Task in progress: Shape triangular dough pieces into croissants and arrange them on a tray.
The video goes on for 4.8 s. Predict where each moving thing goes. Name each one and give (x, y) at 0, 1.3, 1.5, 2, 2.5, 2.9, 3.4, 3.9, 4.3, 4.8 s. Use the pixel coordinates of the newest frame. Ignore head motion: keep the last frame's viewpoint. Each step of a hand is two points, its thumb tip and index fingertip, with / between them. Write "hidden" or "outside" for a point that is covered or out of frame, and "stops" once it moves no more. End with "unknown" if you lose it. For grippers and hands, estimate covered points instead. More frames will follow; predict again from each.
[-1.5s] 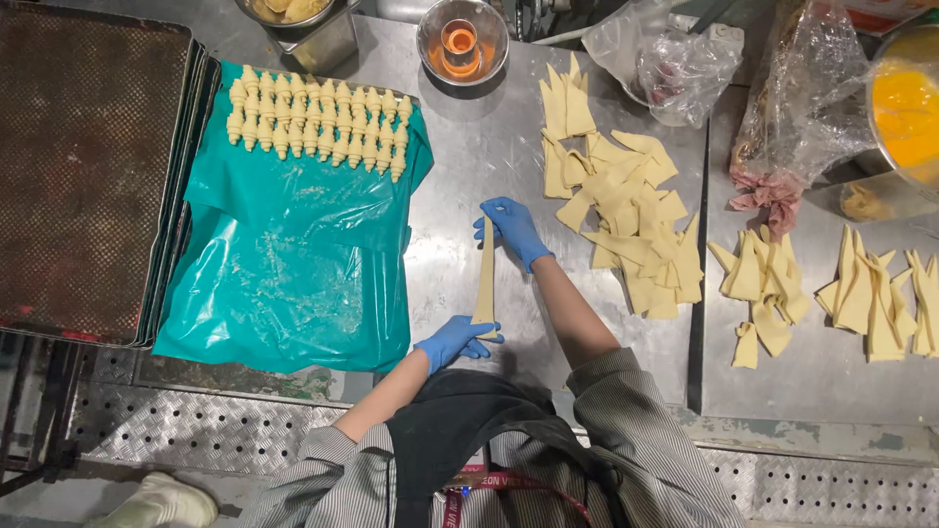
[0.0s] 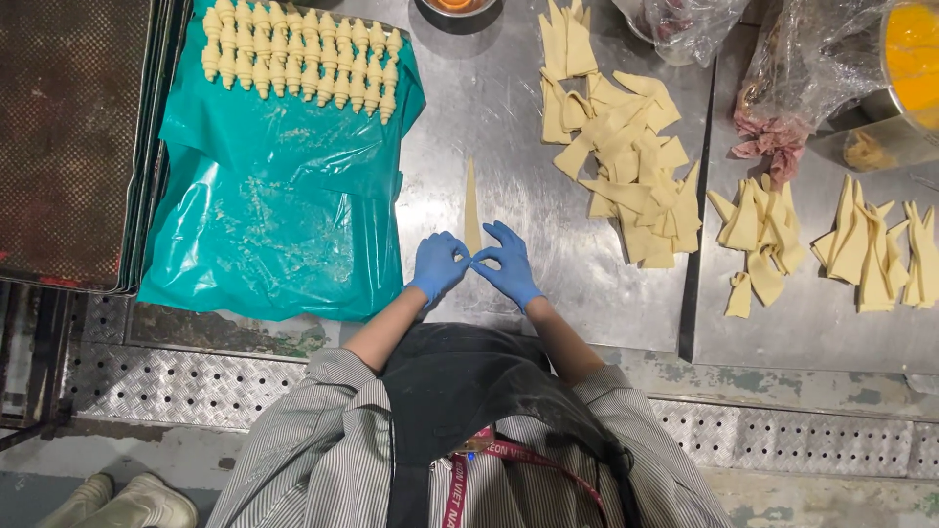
triangular croissant dough piece: (472, 227) (471, 227) (471, 224) (472, 223) (476, 222) (486, 216) (487, 234) (496, 234) (479, 239) (478, 232)
left hand: (470, 259)/(465, 259) (469, 260)/(466, 258) (470, 248)/(467, 246) (473, 248)/(480, 240) (482, 234)/(483, 222) (482, 207)/(490, 195) (477, 237)/(493, 217) (493, 257)/(496, 221) (473, 256)/(477, 214) (483, 258)/(485, 214)
right hand: (472, 267)/(476, 262) (475, 248)/(479, 247) (474, 252)/(476, 247) (476, 237)/(480, 234) (505, 211)/(499, 207) (498, 219)/(493, 228) (515, 244)/(517, 240) (511, 253)/(516, 245) (511, 256)/(511, 237) (501, 251)/(507, 233)

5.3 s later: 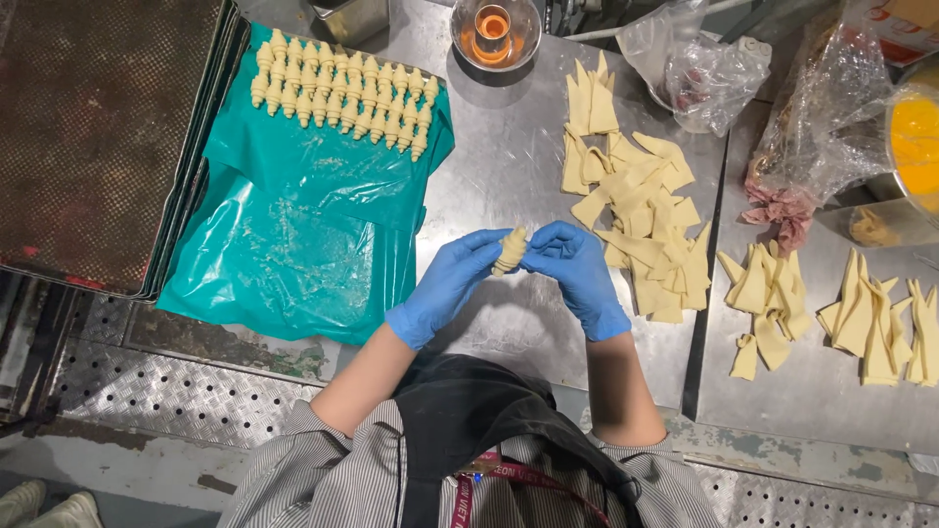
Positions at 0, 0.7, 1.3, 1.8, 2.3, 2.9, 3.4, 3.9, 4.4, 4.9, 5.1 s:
triangular croissant dough piece: (511, 251) (410, 150) (412, 176) stops
triangular croissant dough piece: hidden hidden hidden (611, 195) (516, 272) (503, 284) (489, 274) (483, 272) (489, 267) stops
left hand: (496, 249)/(516, 234) (417, 157)/(401, 148) (479, 276)/(477, 269) (481, 272)/(473, 253) (527, 289)/(538, 287) (508, 316)/(514, 322) (494, 304)/(493, 317) (492, 309)/(459, 317) (479, 304)/(479, 296) (480, 292)/(476, 292) (482, 295)/(477, 294)
right hand: (526, 256)/(529, 247) (521, 227)/(522, 241) (592, 161)/(588, 149) (605, 189)/(607, 190) (563, 233)/(548, 250) (504, 243)/(496, 246) (497, 205)/(487, 212) (494, 209)/(495, 194) (487, 312)/(490, 300) (484, 299)/(487, 295) (484, 297)/(490, 288)

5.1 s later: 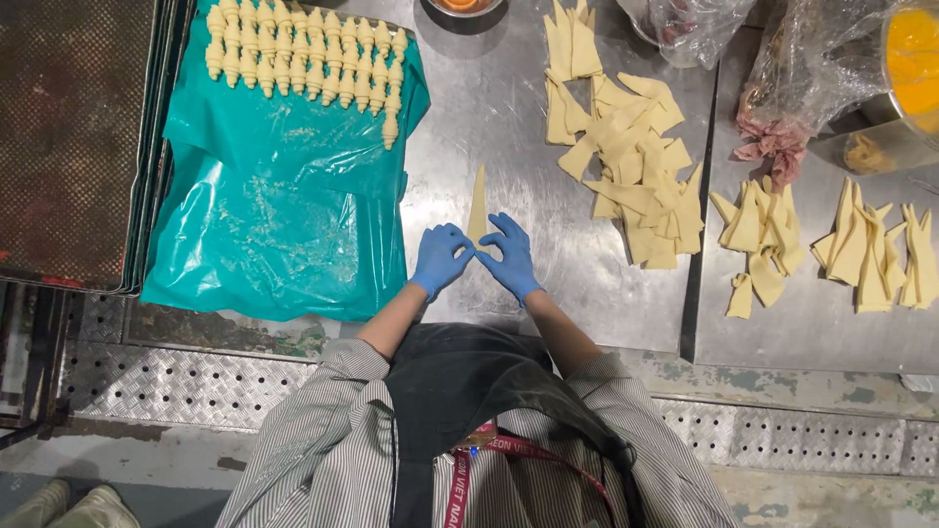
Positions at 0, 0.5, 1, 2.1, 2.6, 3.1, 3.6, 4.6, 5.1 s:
triangular croissant dough piece: (477, 219) (478, 225) (475, 218) (476, 219) (480, 216) (504, 214) (513, 233) (510, 222) (506, 222)
left hand: (474, 253)/(470, 252) (471, 258)/(465, 253) (471, 245)/(467, 244) (472, 236)/(473, 231) (483, 228)/(484, 217) (499, 209)/(503, 195) (507, 241)/(521, 217) (512, 246)/(520, 212) (493, 233)/(505, 203)
right hand: (477, 254)/(483, 245) (484, 250)/(490, 247) (476, 244)/(485, 242) (476, 234)/(481, 230) (501, 215)/(496, 210) (520, 226)/(513, 228) (542, 249)/(539, 234) (530, 248)/(534, 235) (523, 239)/(523, 229)

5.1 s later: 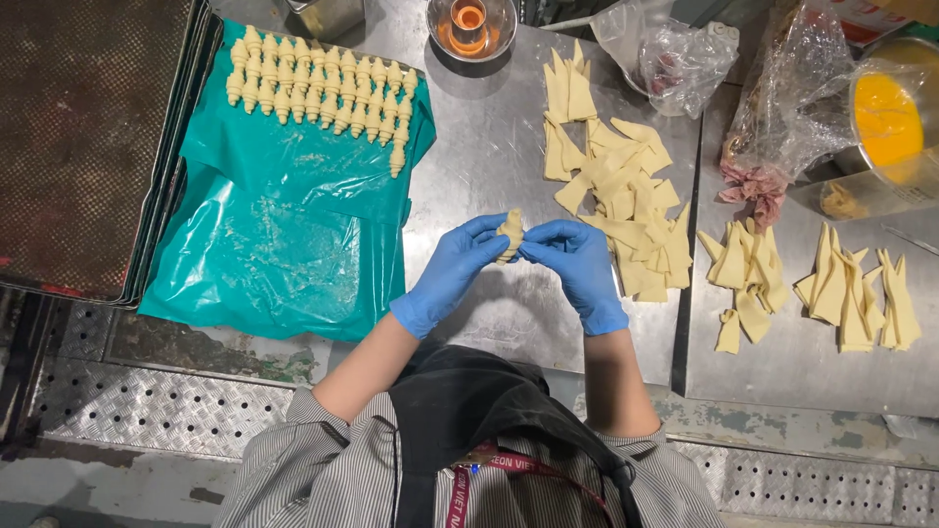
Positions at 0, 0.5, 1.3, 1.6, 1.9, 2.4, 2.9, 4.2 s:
triangular croissant dough piece: (511, 235) (385, 149) stops
triangular croissant dough piece: (574, 192) (574, 192) (574, 192) (568, 188) (497, 251) (492, 279) (491, 267) (473, 251)
left hand: (500, 240)/(511, 216) (395, 157)/(384, 149) (470, 248)/(472, 243) (476, 240)/(473, 238) (492, 254)/(501, 260) (493, 298)/(497, 300) (491, 300)/(494, 308) (468, 298)/(449, 306)
right hand: (526, 247)/(527, 240) (521, 232)/(521, 242) (559, 195)/(574, 199) (556, 200)/(567, 201) (505, 261)/(509, 265) (485, 272)/(475, 270) (489, 226)/(481, 232) (497, 220)/(495, 213)

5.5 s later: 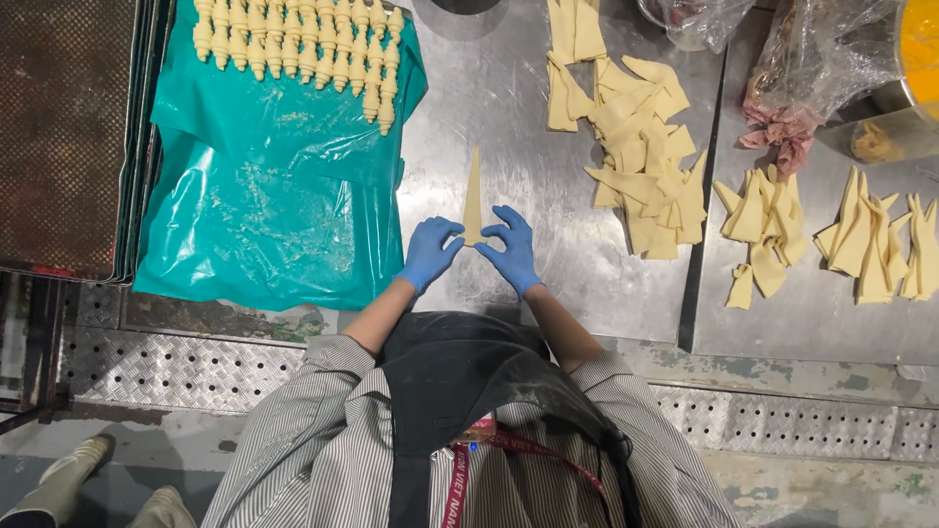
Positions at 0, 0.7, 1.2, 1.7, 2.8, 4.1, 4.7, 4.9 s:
triangular croissant dough piece: (472, 210) (475, 202) (478, 201) (479, 202) (489, 216) (522, 245) (517, 247) (513, 252)
left hand: (464, 241)/(462, 236) (470, 227)/(466, 221) (472, 221)/(472, 219) (475, 223)/(481, 216) (484, 222)/(490, 194) (529, 272)/(534, 234) (505, 253)/(520, 226) (493, 248)/(520, 230)
right hand: (476, 248)/(481, 239) (475, 233)/(480, 230) (476, 229)/(482, 224) (479, 220)/(485, 217) (532, 234)/(522, 222) (542, 266)/(545, 253) (537, 257)/(545, 247) (525, 261)/(538, 254)

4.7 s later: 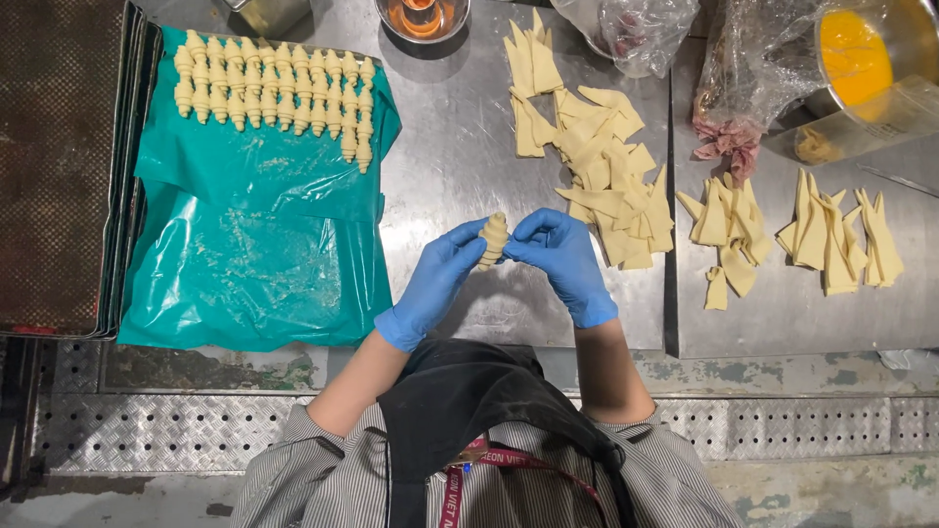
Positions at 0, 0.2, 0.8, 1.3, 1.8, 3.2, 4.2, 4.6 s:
triangular croissant dough piece: (493, 241) (486, 245) (445, 203) (322, 144) (336, 156) stops
triangular croissant dough piece: (597, 201) (597, 201) (597, 201) (597, 201) (597, 201) (474, 292) (461, 261) (462, 257)
left hand: (481, 245)/(494, 222) (470, 241)/(495, 226) (432, 204)/(458, 191) (331, 151)/(315, 144) (438, 243)/(433, 228) (480, 291)/(484, 290) (465, 289)/(471, 297) (468, 290)/(476, 303)
right hand: (512, 247)/(518, 238) (501, 251)/(512, 244) (481, 218)/(499, 225) (494, 215)/(496, 237) (597, 212)/(625, 190) (471, 277)/(465, 282) (454, 212)/(447, 218) (453, 199)/(450, 205)

